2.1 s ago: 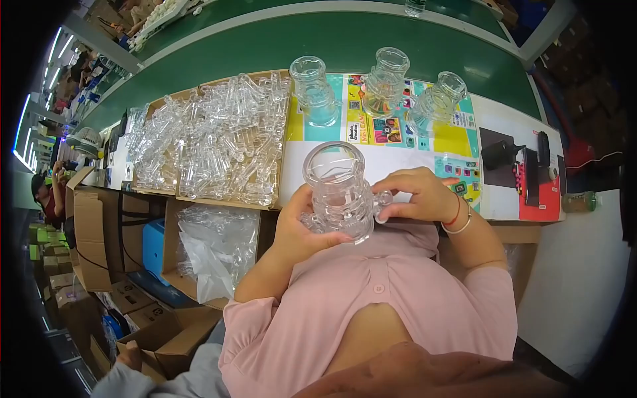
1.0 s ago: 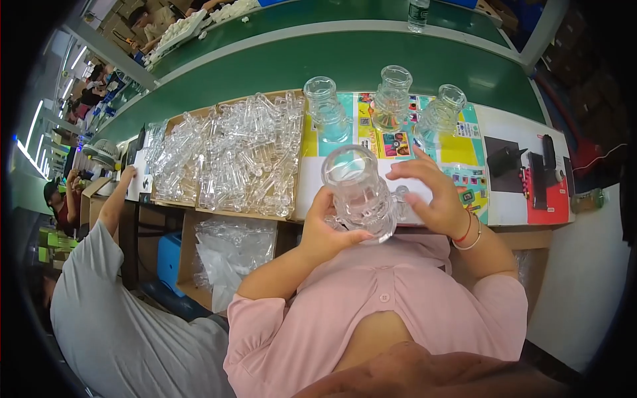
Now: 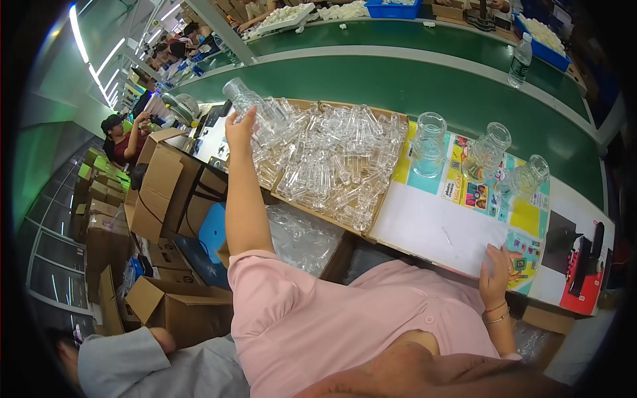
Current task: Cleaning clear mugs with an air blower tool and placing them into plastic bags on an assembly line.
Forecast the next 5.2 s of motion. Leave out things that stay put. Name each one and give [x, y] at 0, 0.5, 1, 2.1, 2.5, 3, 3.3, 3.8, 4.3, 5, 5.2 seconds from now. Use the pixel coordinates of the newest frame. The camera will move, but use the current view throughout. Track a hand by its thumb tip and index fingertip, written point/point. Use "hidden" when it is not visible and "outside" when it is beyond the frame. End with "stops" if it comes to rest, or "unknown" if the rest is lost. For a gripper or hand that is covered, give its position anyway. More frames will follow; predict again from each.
clear mug-shaped body with side handles: [249, 107] [262, 89] [257, 113] hidden hidden hidden hidden hidden hidden hidden hidden
black nozzle bottle: [562, 245] [562, 245] [562, 245] [562, 245] [562, 245] [562, 237] [549, 253] [571, 246] [527, 270] [516, 282] [519, 278]
clear ball-ended handle piece: hidden hidden hidden hidden [224, 153] [328, 173] [443, 225] [469, 239] [475, 248] stops
left hand: [253, 106]/[243, 111] [262, 91]/[254, 94] [253, 111]/[253, 115] [252, 164]/[240, 160] [224, 160]/[220, 160] [313, 176]/[306, 156] [419, 229]/[417, 209] [448, 256]/[449, 232] [450, 270]/[451, 250] [449, 273]/[451, 255] [448, 274]/[450, 257]
right hand: [488, 264]/[491, 250] [481, 265]/[482, 256] [481, 265]/[482, 258] [482, 267]/[483, 259] [493, 265]/[499, 255] [552, 235]/[560, 236] [535, 259]/[550, 244] [583, 272]/[590, 239] [540, 283]/[540, 246] [518, 290]/[526, 262] [528, 293]/[531, 253]

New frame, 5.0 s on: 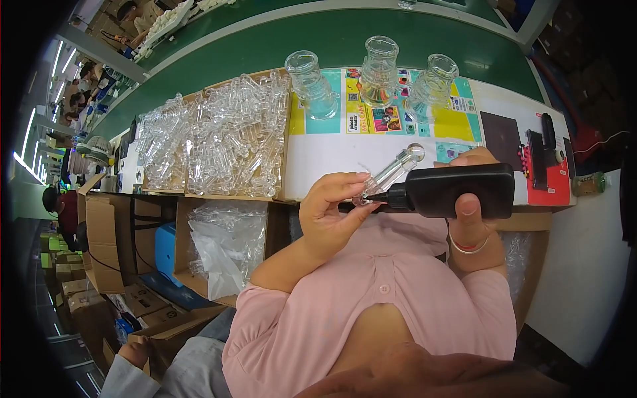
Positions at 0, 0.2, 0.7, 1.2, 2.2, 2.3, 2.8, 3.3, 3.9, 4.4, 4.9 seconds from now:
black nozzle bottle: [453, 192] [454, 186] [449, 219] [447, 244] [438, 249] [439, 246] [429, 138] [437, 145] [433, 148] [450, 164] [455, 199]
clear ball-ended handle piece: [390, 173] [390, 175] [373, 181] [363, 195] [359, 196] [357, 195] [353, 155] [343, 145] [331, 133] stops
clear ball-ended handle piece: hidden hidden hidden hidden hidden hidden hidden hidden [253, 160] [374, 167] [385, 169]
left hand: [373, 207]/[361, 186] [373, 209]/[361, 189] [369, 204]/[364, 186] [366, 214]/[356, 182] [363, 212]/[349, 182] [363, 210]/[348, 184] [358, 164]/[349, 142] [343, 139]/[337, 125] [256, 171]/[244, 160] [359, 194]/[346, 172] [367, 200]/[357, 177]
right hand: [458, 200]/[456, 165] [471, 199]/[459, 153] [435, 229]/[453, 193] [438, 274]/[460, 228] [424, 271]/[447, 240] [426, 268]/[448, 235] [445, 127]/[435, 125] [450, 134]/[440, 132] [446, 136]/[436, 134] [477, 150]/[455, 138] [466, 222]/[464, 167]

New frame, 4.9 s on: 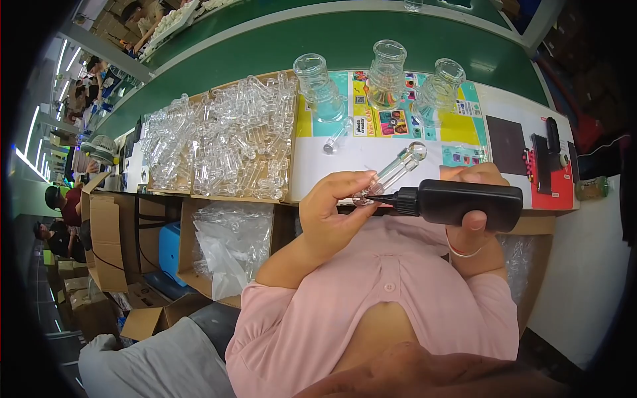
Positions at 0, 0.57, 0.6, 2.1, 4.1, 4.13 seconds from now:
black nozzle bottle: [462, 204] [459, 205] [459, 203] [441, 265] [503, 130] [503, 129]
clear ball-ended handle piece: [392, 173] [393, 174] [394, 174] [369, 203] [400, 174] [401, 174]
left hand: [374, 204]/[365, 181] [373, 202]/[367, 182] [373, 202]/[368, 183] [370, 225]/[364, 191] [395, 158]/[403, 155] [396, 157]/[404, 155]
right hand: [472, 227]/[470, 173] [466, 213]/[463, 176] [466, 213]/[463, 175] [431, 286]/[454, 261] [498, 133]/[511, 128] [497, 133]/[511, 127]

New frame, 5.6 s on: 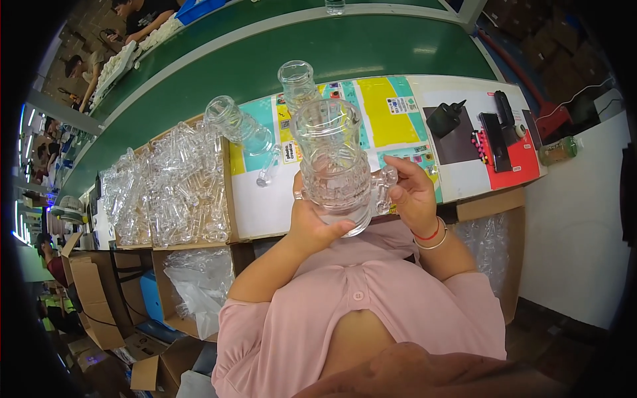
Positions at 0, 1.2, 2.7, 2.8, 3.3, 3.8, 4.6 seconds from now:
clear ball-ended handle piece: [268, 167] [268, 167] [274, 167] [286, 170] [318, 223] [330, 235] hidden
clear ball-ended handle piece: [385, 190] hidden hidden hidden [247, 251] [261, 258] hidden
clear ribbed mug-shaped body: [334, 167] [324, 324] [220, 233] [211, 229] [235, 233] [257, 239] [280, 254]
left hand: [352, 224]/[323, 164] [337, 309]/[340, 275] [226, 245]/[229, 209] [235, 246]/[222, 210] [276, 252]/[251, 203] [291, 262]/[264, 210] [313, 274]/[297, 227]
right hand: [392, 192]/[386, 158] [366, 275]/[316, 258] [291, 166]/[282, 153] [296, 173]/[288, 161] [324, 226]/[311, 204] [338, 246]/[318, 204] [332, 198]/[297, 216]

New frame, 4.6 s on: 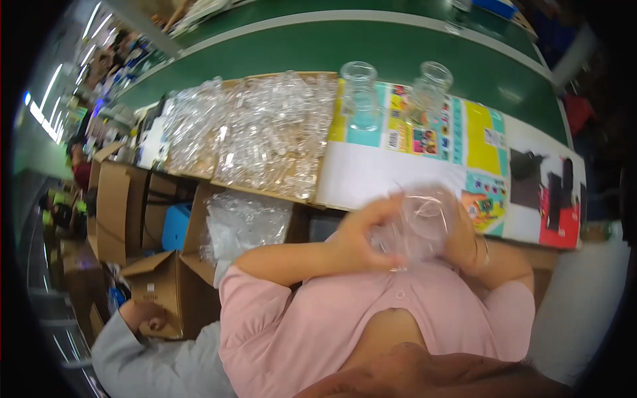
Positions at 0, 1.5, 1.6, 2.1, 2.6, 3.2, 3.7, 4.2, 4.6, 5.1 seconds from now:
clear ribbed mug-shaped body: [415, 225] [389, 181] [380, 170] [371, 166] [369, 155] [371, 183] [489, 144] [488, 140] stops
left hand: [400, 258]/[403, 209] [279, 84]/[271, 75] [280, 95]/[276, 84] [281, 104]/[281, 94] [296, 157]/[278, 111] [346, 226]/[350, 202] [373, 222]/[379, 201] [329, 200]/[329, 185] [196, 158]/[185, 156] [216, 149]/[212, 145]
right hand: [455, 195]/[412, 199] [417, 199]/[406, 185] [409, 187]/[399, 175] [402, 185]/[389, 174] [399, 182]/[387, 166] [404, 204]/[396, 197] [503, 166]/[498, 160] [505, 159]/[508, 151] [520, 194]/[527, 184] [531, 197]/[542, 193]

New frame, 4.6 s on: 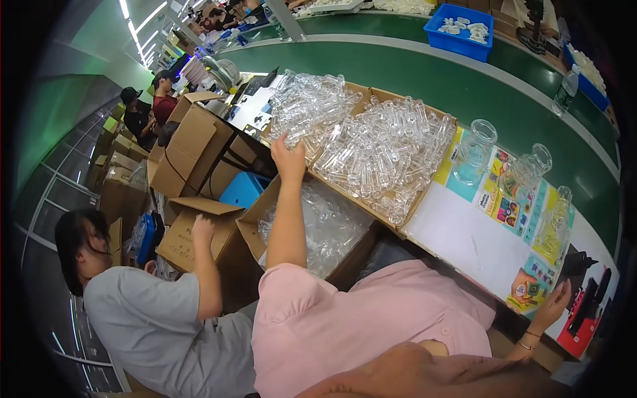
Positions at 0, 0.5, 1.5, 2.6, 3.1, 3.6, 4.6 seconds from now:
black nozzle bottle: [576, 266] [576, 266] [582, 271] [570, 280] [553, 303] [547, 307] [537, 318]
clear ball-ended handle piece: hidden [319, 140] [359, 166] [488, 250] [496, 269] [497, 270] [487, 266]
left hand: [299, 143]/[289, 136] [318, 143]/[315, 137] [373, 163]/[372, 146] [471, 258]/[477, 243] [471, 283]/[480, 265] [471, 284]/[479, 268] [466, 277]/[483, 270]
right hand: [562, 285]/[570, 279] [568, 293]/[578, 292] [573, 268]/[579, 269] [580, 286]/[579, 264] [551, 316]/[555, 285] [539, 319]/[549, 292] [507, 333]/[534, 314]

